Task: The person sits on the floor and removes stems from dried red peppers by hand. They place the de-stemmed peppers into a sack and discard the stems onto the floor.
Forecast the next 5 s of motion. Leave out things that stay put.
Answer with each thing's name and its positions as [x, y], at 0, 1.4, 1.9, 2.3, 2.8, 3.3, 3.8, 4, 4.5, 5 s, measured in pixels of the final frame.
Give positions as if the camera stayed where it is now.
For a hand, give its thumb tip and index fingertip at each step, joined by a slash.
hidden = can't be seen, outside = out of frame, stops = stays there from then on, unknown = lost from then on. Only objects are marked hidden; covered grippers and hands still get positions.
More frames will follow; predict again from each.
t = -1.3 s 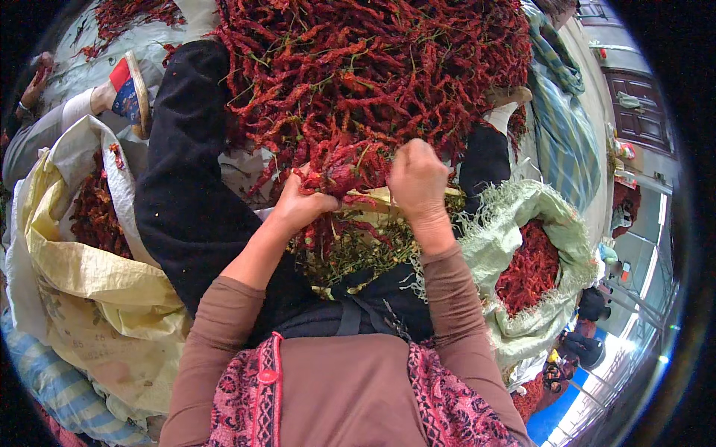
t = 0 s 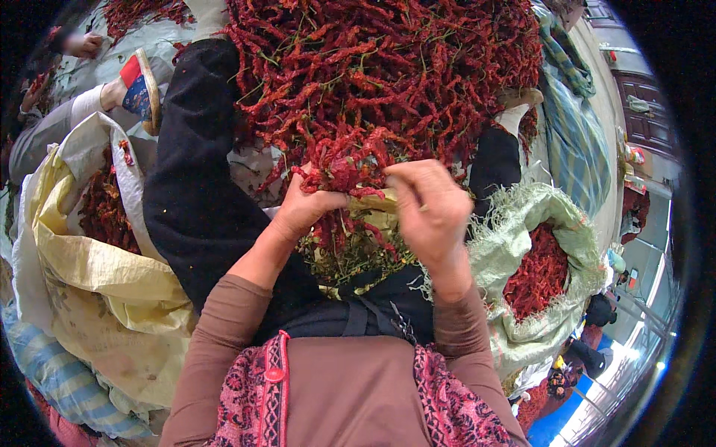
bunch of dried red peppers: [341, 179] [327, 180] [326, 177] [329, 181] [331, 177] [331, 182] [325, 179] [327, 170] [335, 181] [340, 190]
left hand: [349, 195]/[353, 163] [340, 181]/[357, 168] [336, 176]/[352, 168] [334, 175]/[349, 169] [339, 184]/[342, 167] [340, 180]/[348, 162] [328, 168]/[333, 153] [339, 179]/[338, 154] [348, 191]/[355, 165] [350, 212]/[358, 170]
right hand: [394, 187]/[396, 173] [368, 191]/[367, 193] [397, 174]/[394, 165] [349, 190]/[358, 184] [351, 187]/[358, 183] [356, 186]/[355, 184] [379, 173]/[374, 179] [392, 165]/[389, 166] [368, 182]/[369, 180] [402, 177]/[406, 176]

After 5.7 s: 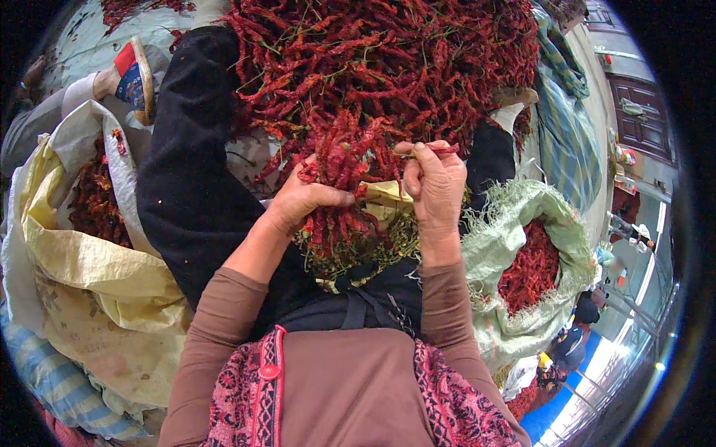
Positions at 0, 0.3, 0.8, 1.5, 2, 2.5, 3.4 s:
bunch of dried red peppers: [338, 177] [324, 175] [322, 168] [312, 163] [307, 158] [314, 153] [311, 161]
left hand: [353, 197]/[358, 160] [337, 175]/[336, 152] [345, 174]/[342, 155] [327, 159]/[322, 142] [330, 154]/[324, 136] [321, 140]/[331, 133] [308, 141]/[325, 138]
right hand: [422, 142]/[419, 149] [357, 177]/[355, 173] [352, 184]/[355, 176] [375, 215]/[376, 206] [337, 207]/[337, 206] [349, 197]/[345, 189] [331, 185]/[325, 187]

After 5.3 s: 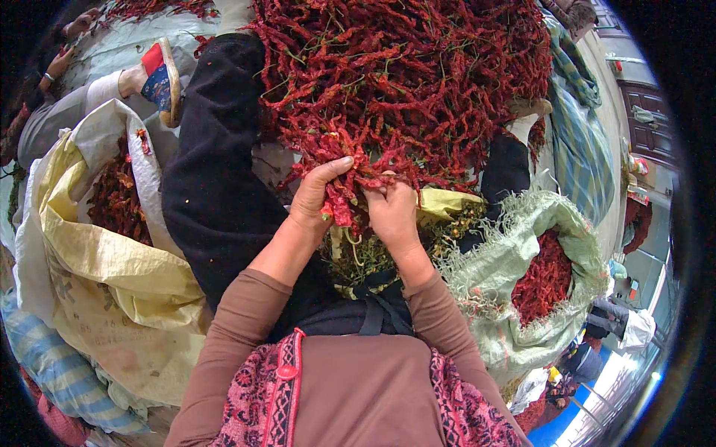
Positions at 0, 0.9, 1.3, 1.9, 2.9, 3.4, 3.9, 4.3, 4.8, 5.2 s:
bunch of dried red peppers: [341, 173] [342, 174] [342, 183] [338, 174] [334, 171] [330, 168] [323, 163] stops
left hand: [348, 158]/[354, 153] [354, 176]/[358, 165] [362, 190]/[374, 171] [358, 183]/[359, 156] [326, 144]/[337, 143] [336, 146]/[339, 139] [333, 150]/[335, 146] [332, 145]/[334, 141] [337, 150]/[326, 137] [340, 154]/[330, 141]
right hand: [364, 183]/[361, 179] [369, 173]/[370, 169] [373, 168]/[370, 169] [369, 193]/[372, 202] [413, 193]/[412, 200] [352, 218]/[352, 226] [351, 220]/[352, 227] [338, 280]/[335, 283] [362, 206]/[368, 202] [357, 213]/[356, 209]

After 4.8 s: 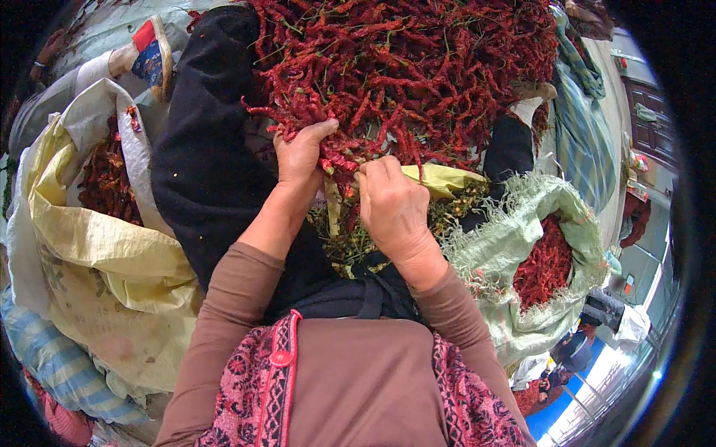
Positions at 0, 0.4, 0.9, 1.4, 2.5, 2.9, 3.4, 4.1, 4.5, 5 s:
bunch of dried red peppers: [319, 132] [317, 132] [332, 137] [366, 136] [387, 176] [381, 182] [393, 196] [339, 169] [330, 167] [333, 162]
left hand: [335, 122]/[324, 109] [339, 126]/[327, 112] [357, 146]/[355, 121] [379, 165]/[366, 125] [369, 186]/[393, 134] [373, 185]/[393, 128] [387, 183]/[412, 149] [354, 168]/[360, 148] [340, 169]/[343, 149] [351, 160]/[351, 144]
right hand: [362, 180]/[367, 175] [356, 187]/[355, 182] [393, 218]/[380, 208] [412, 127]/[408, 116] [412, 178]/[405, 164] [404, 181]/[406, 175] [427, 175]/[428, 171] [404, 156]/[391, 149] [342, 182]/[345, 150] [352, 180]/[357, 144]

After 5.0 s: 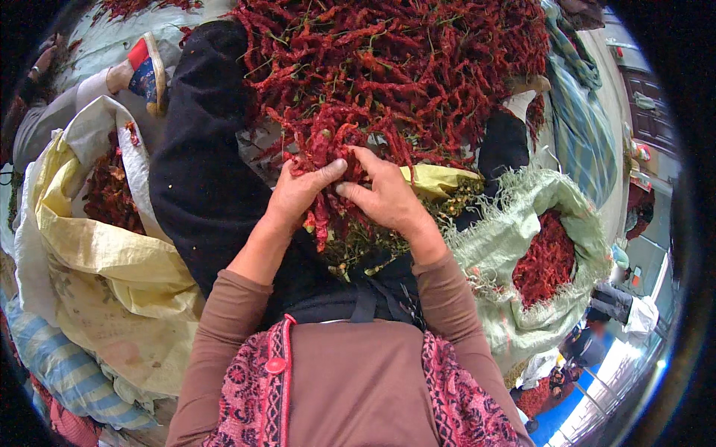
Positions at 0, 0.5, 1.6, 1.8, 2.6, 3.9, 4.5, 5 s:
bunch of dried red peppers: [324, 168] [329, 168] [329, 160] [317, 171] [298, 188] [289, 189] [300, 190] [292, 189]
handful of dried red peppers: hidden hidden hidden [383, 157] [552, 276] hidden hidden hidden
single dried red pepper: hidden hidden hidden hidden hidden [556, 209] [574, 226] [624, 238]
left hand: [341, 165]/[342, 150] [335, 164]/[336, 145] [344, 172]/[341, 153] [345, 179]/[341, 158] [296, 153]/[299, 146] [288, 151]/[301, 154] [298, 154]/[306, 155] [293, 157]/[301, 153]
right hand: [344, 184]/[348, 149] [356, 177]/[345, 152] [350, 177]/[347, 154] [370, 166]/[370, 152] [570, 289]/[577, 286] [544, 205]/[542, 206] [559, 231]/[560, 225] [606, 230]/[605, 222]

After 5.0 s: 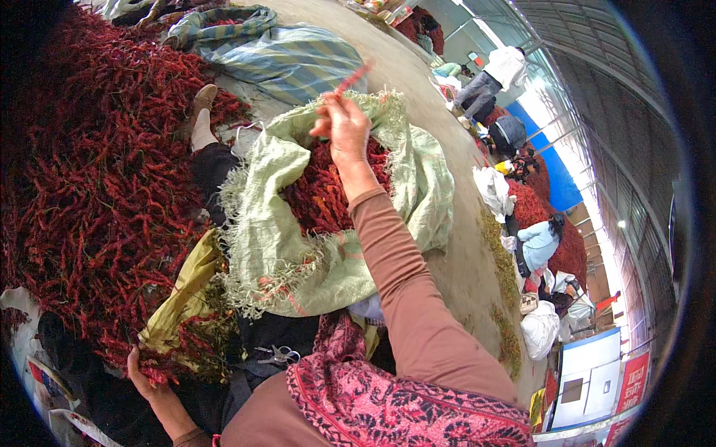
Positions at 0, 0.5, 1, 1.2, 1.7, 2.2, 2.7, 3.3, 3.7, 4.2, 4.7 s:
bunch of dried red peppers: [157, 367] [189, 386] [189, 387] [184, 387] [188, 377] [181, 387] [179, 378] [177, 370] [183, 369] [180, 374] [179, 375]
left hand: [135, 352]/[138, 344] [165, 364]/[170, 353] [175, 367]/[177, 364] [174, 370]/[173, 360] [189, 367]/[185, 358] [185, 382]/[178, 356] [185, 375]/[181, 350] [178, 369]/[169, 351] [186, 358]/[176, 344] [182, 363]/[178, 349] [170, 361]/[172, 355]
right hand: [330, 102]/[324, 101] [185, 347]/[180, 346] [194, 313]/[198, 316] [187, 334]/[188, 342] [199, 373]/[204, 375] [188, 359]/[177, 350] [174, 354]/[172, 354] [176, 316]/[167, 309] [190, 345]/[180, 339] [188, 346]/[177, 344] [198, 361]/[208, 363]

